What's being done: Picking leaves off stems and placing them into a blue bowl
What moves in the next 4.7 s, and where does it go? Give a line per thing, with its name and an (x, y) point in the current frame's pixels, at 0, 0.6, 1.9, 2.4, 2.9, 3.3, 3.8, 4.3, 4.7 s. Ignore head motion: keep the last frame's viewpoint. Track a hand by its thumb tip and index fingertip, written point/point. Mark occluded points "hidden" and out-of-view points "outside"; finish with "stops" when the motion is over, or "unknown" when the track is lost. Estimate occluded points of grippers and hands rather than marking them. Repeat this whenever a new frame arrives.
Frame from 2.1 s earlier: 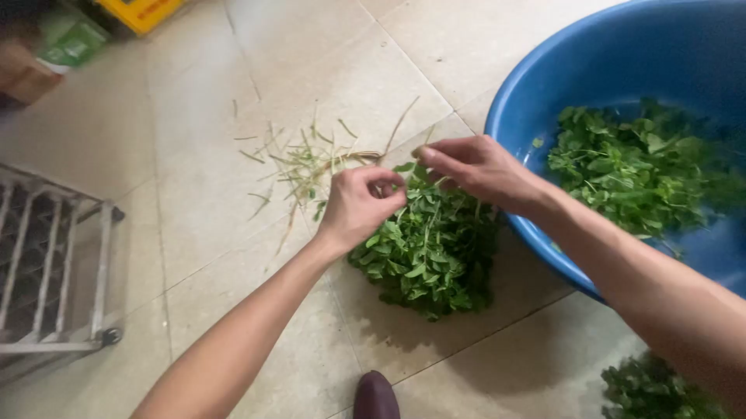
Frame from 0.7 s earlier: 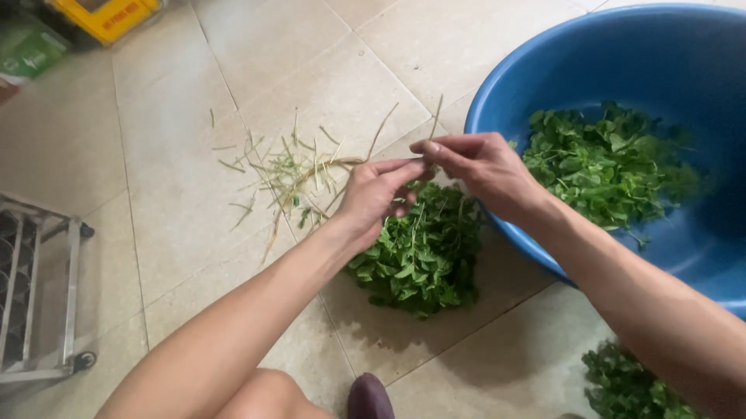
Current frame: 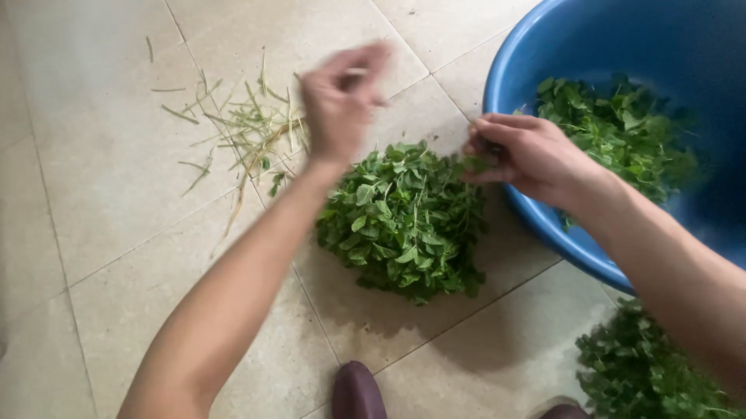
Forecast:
leafy herb sprig: hidden hidden (466, 155) (473, 178) (436, 158) (418, 133) (433, 136) (430, 137) hidden
handful of plucked green leaves: (480, 157) hidden hidden hidden (509, 151) hidden hidden hidden (507, 159)
left hand: (383, 53)/(386, 49) (395, 176)/(399, 174) (461, 175)/(454, 158) (466, 168)/(459, 157) (416, 114)/(415, 122) (416, 109)/(417, 112) (428, 114)/(432, 116) (428, 119)/(432, 124) (287, 117)/(287, 119)
right hand: (487, 128)/(473, 120) (500, 146)/(492, 159) (481, 136)/(469, 148) (473, 182)/(483, 190) (471, 159)/(479, 168) (495, 132)/(482, 143) (461, 164)/(460, 161) (452, 162)/(450, 169) (496, 131)/(486, 137)

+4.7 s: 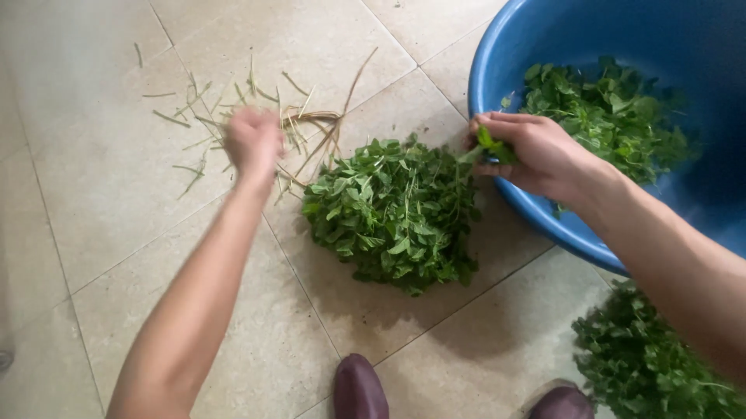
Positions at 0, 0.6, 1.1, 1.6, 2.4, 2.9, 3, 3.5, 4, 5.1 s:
leafy herb sprig: hidden (378, 141) (425, 151) (431, 158) (415, 149) (425, 146) (419, 146) (416, 131) (407, 129) (432, 130)
handful of plucked green leaves: (491, 144) (494, 156) hidden hidden hidden hidden hidden hidden (472, 134) hidden
left hand: (274, 117)/(273, 118) (363, 153)/(367, 157) (436, 150)/(430, 134) (439, 155)/(443, 144) (421, 107)/(411, 107) (426, 111)/(418, 111) (425, 110)/(413, 108) (423, 105)/(407, 105) (401, 92)/(390, 97) unknown
right hand: (478, 117)/(469, 124) (467, 129)/(461, 140) (437, 103)/(436, 116) (432, 126)/(427, 134) (425, 151)/(415, 164) (425, 151)/(419, 160) (432, 147)/(425, 157) (420, 141)/(419, 156) (460, 104)/(449, 115) (465, 85)/(447, 105)

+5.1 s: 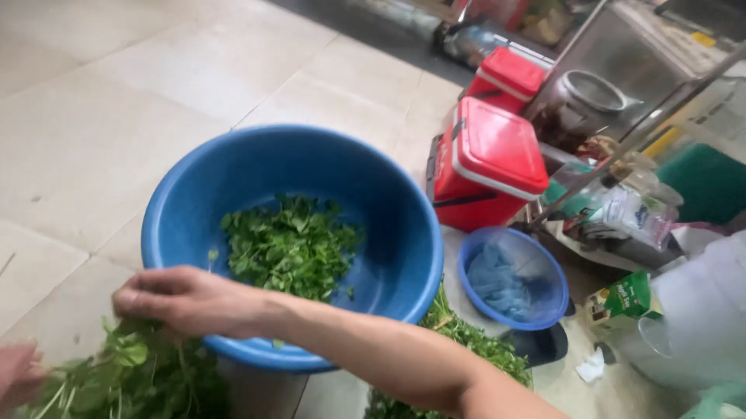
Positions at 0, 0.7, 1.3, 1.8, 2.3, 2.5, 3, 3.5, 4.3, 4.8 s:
leafy herb sprig: (99, 361) (14, 365) hidden hidden hidden hidden hidden hidden hidden hidden
leafy herb sprig: hidden hidden hidden (65, 360) (81, 402) (46, 393) (81, 366) (67, 365) (38, 356) (40, 350)
handful of plucked green leaves: hidden hidden (191, 276) (208, 302) (170, 341) (204, 302) (156, 377) (148, 370) (148, 341) (136, 340)
right hand: (118, 301)/(113, 321) (139, 298)/(141, 310) (172, 239)/(170, 257) (170, 269)/(172, 287) (119, 338)/(137, 349) (153, 283)/(151, 300) (84, 379)/(84, 389) (82, 361)/(89, 371) (89, 320)/(97, 336) (82, 362)/(92, 364)

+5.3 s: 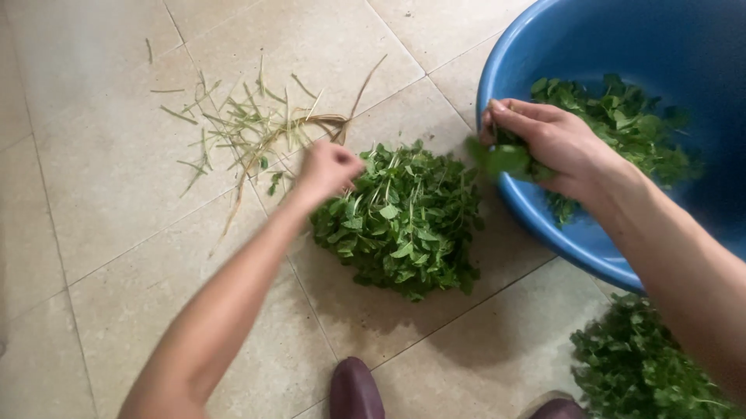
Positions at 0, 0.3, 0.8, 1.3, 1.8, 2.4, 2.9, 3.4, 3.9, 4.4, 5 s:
leafy herb sprig: hidden (385, 176) (440, 153) (404, 172) (424, 152) (414, 137) (401, 108) (414, 121) hidden hidden hidden
leafy herb sprig: hidden hidden hidden hidden hidden hidden hidden hidden hidden (394, 170) (439, 150)
handful of plucked green leaves: (505, 157) (512, 167) (483, 178) (528, 171) (481, 203) (473, 185) (475, 180) (463, 182) (502, 167) (512, 171) (488, 180)
left hand: (357, 161)/(356, 167) (397, 178)/(392, 178) (436, 162)/(438, 153) (408, 171)/(410, 170) (428, 132)/(414, 134) (416, 112)/(400, 117) (398, 92)/(391, 94) (430, 124)/(419, 124) (360, 170)/(356, 163) (385, 185)/(385, 178) (416, 193)/(416, 183)
right hand: (486, 103)/(478, 117) (485, 112)/(479, 131) (437, 128)/(435, 126) (495, 165)/(491, 168) (433, 168)/(429, 175) (433, 153)/(429, 161) (433, 136)/(434, 152) (434, 147)/(433, 152) (475, 128)/(474, 135) (490, 132)/(478, 143) (443, 137)/(446, 136)

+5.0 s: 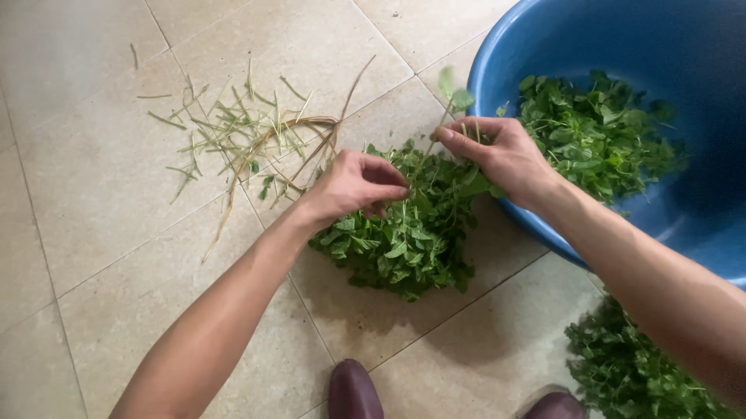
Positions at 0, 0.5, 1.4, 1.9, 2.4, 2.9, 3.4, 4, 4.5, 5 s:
leafy herb sprig: (429, 149) (427, 149) (395, 174) (392, 151) (409, 152) (409, 144) (404, 144) (390, 125) hidden hidden
handful of plucked green leaves: (478, 178) (469, 180) (515, 168) (461, 185) (456, 189) (457, 189) (449, 191) (444, 181) (482, 161) (497, 176)
left hand: (407, 193)/(407, 183) (429, 161)/(426, 152) (398, 162)/(399, 158) (409, 125)/(401, 135) (413, 125)/(403, 121) (414, 125)/(399, 120) (407, 120)/(396, 119) (395, 113)/(384, 116) (286, 89)/(280, 88) (400, 132)/(393, 147)
right hand: (432, 136)/(435, 135) (425, 146)/(427, 149) (476, 163)/(482, 172) (422, 154)/(416, 160) (416, 161)/(412, 160) (411, 155)/(411, 162) (408, 158)/(404, 157) (407, 155)/(406, 162) (473, 122)/(460, 128) (469, 133)/(464, 147)

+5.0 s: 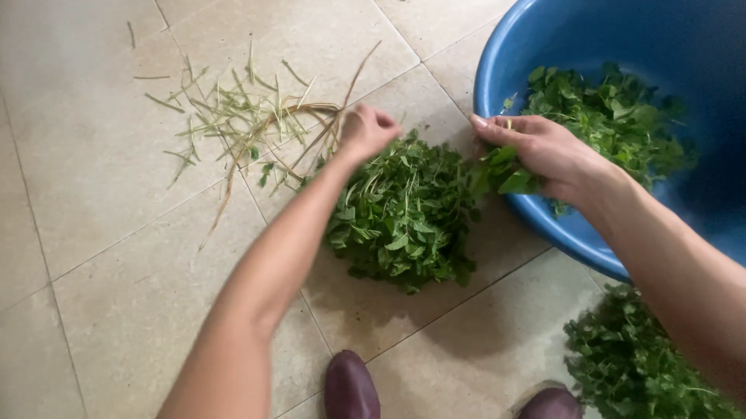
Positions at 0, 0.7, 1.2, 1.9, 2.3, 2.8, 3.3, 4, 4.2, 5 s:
leafy herb sprig: hidden (436, 151) (434, 155) (434, 168) (392, 131) (408, 111) (413, 115) (401, 92) (403, 94) hidden
handful of plucked green leaves: (505, 171) (466, 177) (483, 167) (466, 172) (485, 166) (468, 184) (479, 156) (458, 161) (457, 159) (490, 161)
left hand: (405, 123)/(397, 138) (434, 93)/(425, 96) (432, 89)/(414, 89) (430, 100)/(414, 100) (364, 60)/(355, 61) (341, 39)/(334, 45) (364, 51)/(357, 57) (373, 59)/(365, 64) (379, 64)/(373, 72) (268, 33)/(257, 27)
right hand: (477, 125)/(472, 140) (431, 129)/(425, 131) (457, 116)/(452, 123) (425, 137)/(423, 135) (467, 123)/(462, 143) (452, 149)/(445, 156) (462, 114)/(442, 114) (434, 124)/(420, 126) (442, 121)/(428, 130) (480, 119)/(461, 129)

